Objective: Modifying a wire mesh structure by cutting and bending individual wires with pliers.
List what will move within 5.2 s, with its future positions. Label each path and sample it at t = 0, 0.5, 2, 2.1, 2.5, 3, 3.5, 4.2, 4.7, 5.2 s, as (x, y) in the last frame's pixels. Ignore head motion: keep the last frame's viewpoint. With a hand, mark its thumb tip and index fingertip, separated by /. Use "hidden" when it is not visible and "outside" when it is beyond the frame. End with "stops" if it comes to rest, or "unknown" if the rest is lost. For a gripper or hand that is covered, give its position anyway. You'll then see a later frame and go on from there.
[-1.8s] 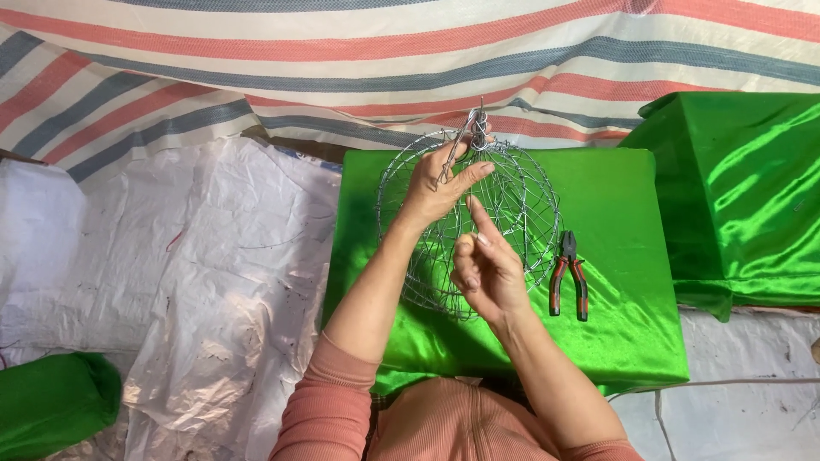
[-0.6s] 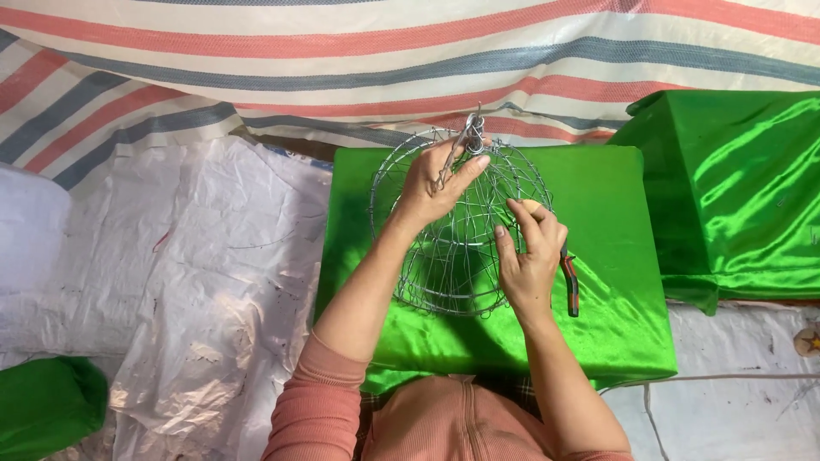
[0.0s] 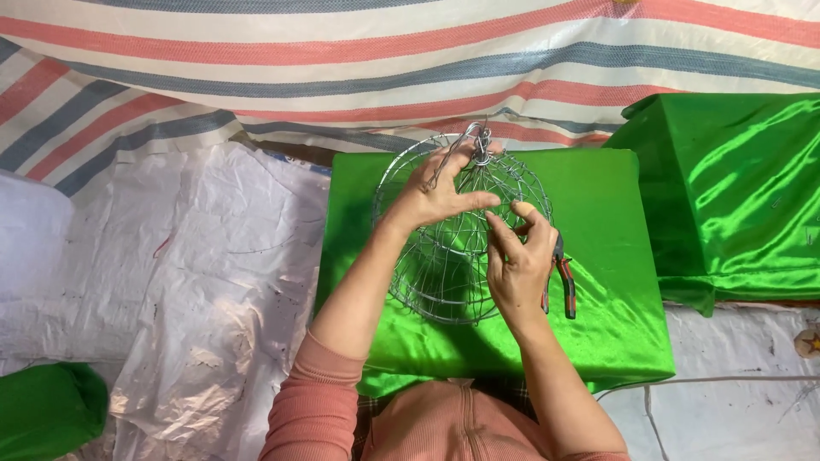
red and black pliers: (562, 269) (562, 269) (562, 269) (562, 269) (562, 269) (562, 269) (556, 263) (543, 268) (488, 252) (471, 257)
left hand: (510, 203)/(489, 157) (497, 175)/(473, 192) (492, 183)/(480, 156) (489, 174)/(479, 161) (485, 174)/(477, 162) (492, 168)/(474, 182) (478, 182)/(479, 157) (479, 181)/(480, 147) stops
right hand: (492, 226)/(484, 214) (516, 222)/(512, 209) (474, 206)/(470, 203) (474, 202)/(470, 202) (471, 199)/(469, 199) (512, 204)/(515, 184) (538, 280)/(555, 281) (529, 305)/(540, 283) (499, 289)/(498, 248) (501, 305)/(482, 258)

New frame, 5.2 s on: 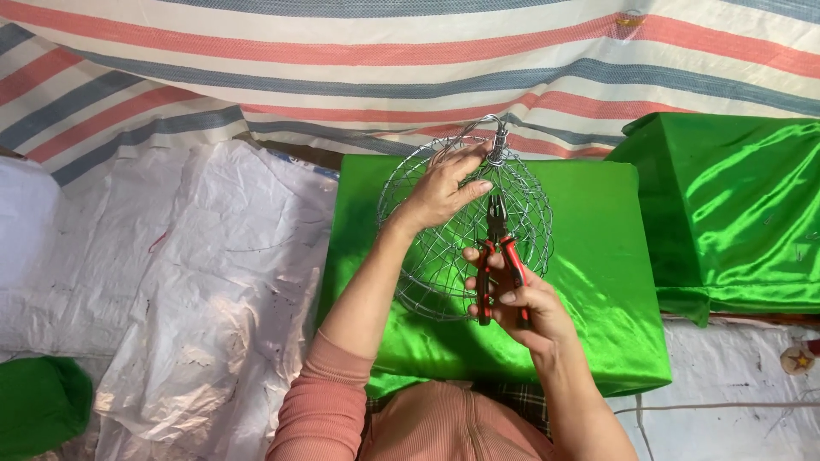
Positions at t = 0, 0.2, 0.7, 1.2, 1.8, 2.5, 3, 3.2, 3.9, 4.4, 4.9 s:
wire mesh basket with hook: (465, 224) (463, 224) (463, 224) (464, 221) (465, 222) (463, 223) (459, 222) (456, 223) (446, 223) stops
red and black pliers: (498, 250) (494, 252) (487, 247) (487, 243) (489, 245) (540, 268) (537, 273) (536, 277) (539, 287) (545, 283) (554, 273)
left hand: (488, 183)/(492, 146) (487, 182)/(491, 145) (487, 183)/(491, 146) (489, 170)/(485, 152) (494, 168)/(482, 154) (458, 169)/(474, 150) (463, 190)/(461, 153) (478, 177)/(467, 136) (477, 170)/(484, 171) (462, 218)/(461, 147) (455, 211)/(459, 145)
right hand: (507, 306)/(489, 259) (506, 309)/(486, 262) (493, 298)/(486, 260) (476, 279)/(482, 262) (478, 274)/(474, 258) (512, 315)/(514, 274) (510, 320)/(511, 283) (510, 324)/(510, 287) (517, 337)/(512, 307) (518, 329)/(520, 296) (539, 299)/(553, 286)

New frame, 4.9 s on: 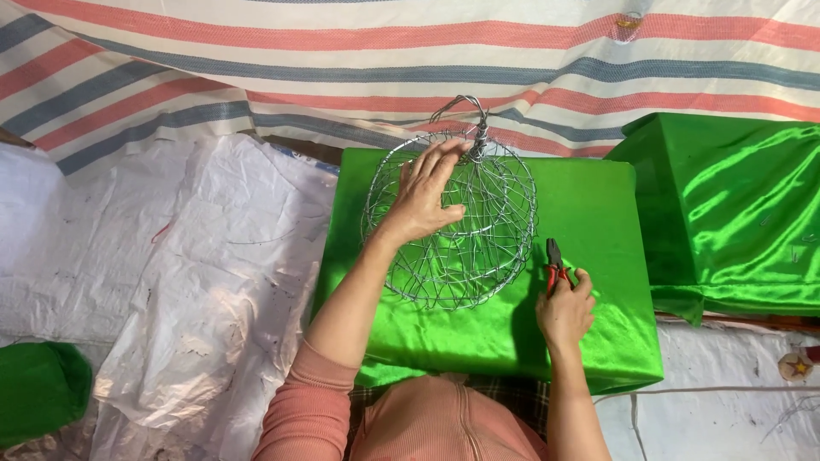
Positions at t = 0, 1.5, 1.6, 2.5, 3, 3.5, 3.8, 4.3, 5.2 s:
wire mesh basket with hook: (450, 215) (453, 191) (452, 191) (444, 184) (444, 186) (451, 198) (452, 203) stops
red and black pliers: (556, 271) (532, 258) stops
left hand: (460, 206)/(466, 140) (422, 225)/(417, 205) (435, 241)/(431, 226) (448, 238)/(447, 241) (453, 240)/(448, 237) (433, 288)/(431, 272) (440, 310)/(431, 282) (439, 322)/(429, 293) (430, 315)/(423, 290)
right hand: (541, 297)/(554, 285) (484, 259)/(488, 246) (486, 258)/(489, 244) (440, 219)/(449, 211) (444, 216)/(444, 210) (475, 252)/(476, 246) (487, 286)/(503, 270) (474, 307)/(481, 294) (480, 309)/(485, 299)

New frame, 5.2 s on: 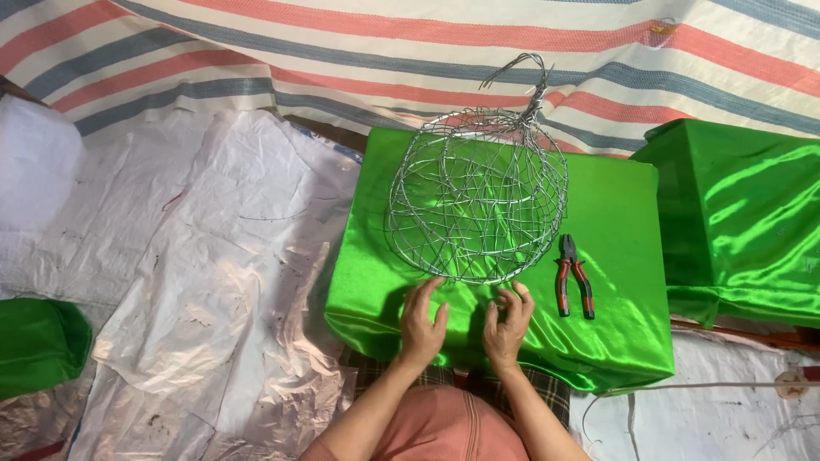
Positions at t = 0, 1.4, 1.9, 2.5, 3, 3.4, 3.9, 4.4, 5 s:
wire mesh basket with hook: (478, 193) (475, 191) (479, 191) (489, 182) (503, 171) (498, 178) stops
left hand: (446, 301)/(443, 276) (445, 301)/(430, 266) (474, 320)/(472, 273) (395, 194)/(373, 171) (465, 213)/(452, 179) (435, 246)/(421, 215) (449, 226)/(417, 191) (481, 225)/(462, 187) (479, 220)/(459, 178)
right hand: (494, 299)/(500, 290) (500, 297)/(508, 286) (516, 274)/(533, 260) (551, 250)/(582, 233) (596, 204)/(601, 194) (595, 204)/(614, 191) (508, 233)/(533, 214) (477, 241)/(495, 235) (498, 235)/(511, 226)

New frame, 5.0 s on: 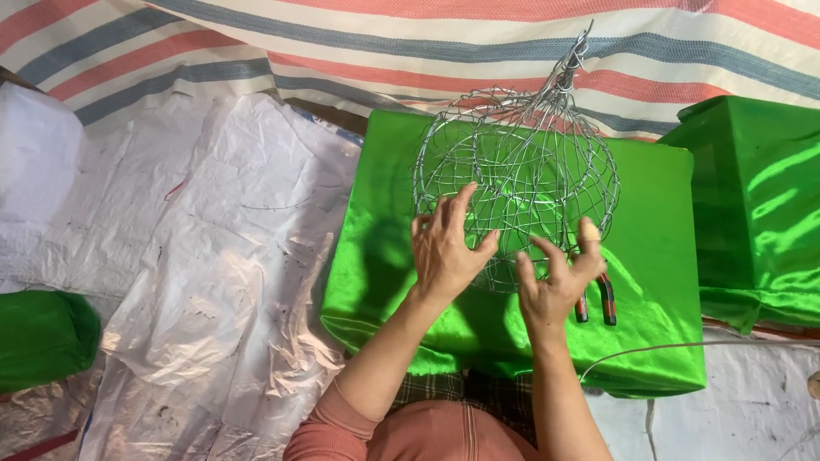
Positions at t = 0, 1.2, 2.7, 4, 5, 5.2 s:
left hand: (494, 229)/(472, 182) (498, 234)/(461, 179) (518, 253)/(468, 173) (476, 214)/(455, 181) (487, 235)/(476, 213) (487, 237)/(472, 232)
right hand: (516, 249)/(531, 237) (549, 254)/(568, 247) (526, 250)/(556, 239) (517, 257)/(540, 247) (536, 242)/(555, 234) (506, 209)/(536, 211)

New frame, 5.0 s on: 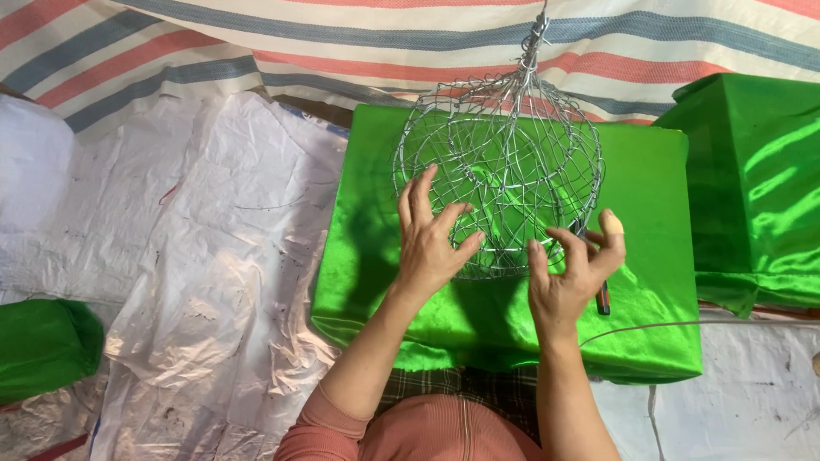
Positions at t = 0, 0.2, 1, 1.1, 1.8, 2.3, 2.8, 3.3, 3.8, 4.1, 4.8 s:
wire mesh basket with hook: (498, 172) (498, 172) (508, 172) (505, 171) (509, 174) (519, 173) (494, 173) (490, 173) (486, 172) stops
left hand: (479, 231)/(467, 209) (479, 233)/(463, 228) (450, 162)/(445, 133) (447, 154)/(444, 129) (456, 136)/(465, 111) (514, 133)/(498, 109) (493, 139)/(475, 111) (519, 207)/(465, 107) (521, 200)/(454, 103) (512, 200)/(458, 102) (528, 199)/(465, 105)
right hand: (529, 236)/(548, 227) (496, 204)/(528, 204) (527, 196)/(532, 204) (529, 197)/(532, 204) (545, 190)/(551, 204) (558, 188)/(567, 198) (569, 183)/(581, 180) (517, 254)/(519, 220) (522, 236)/(505, 225) (500, 253)/(503, 217) (523, 247)/(538, 228)

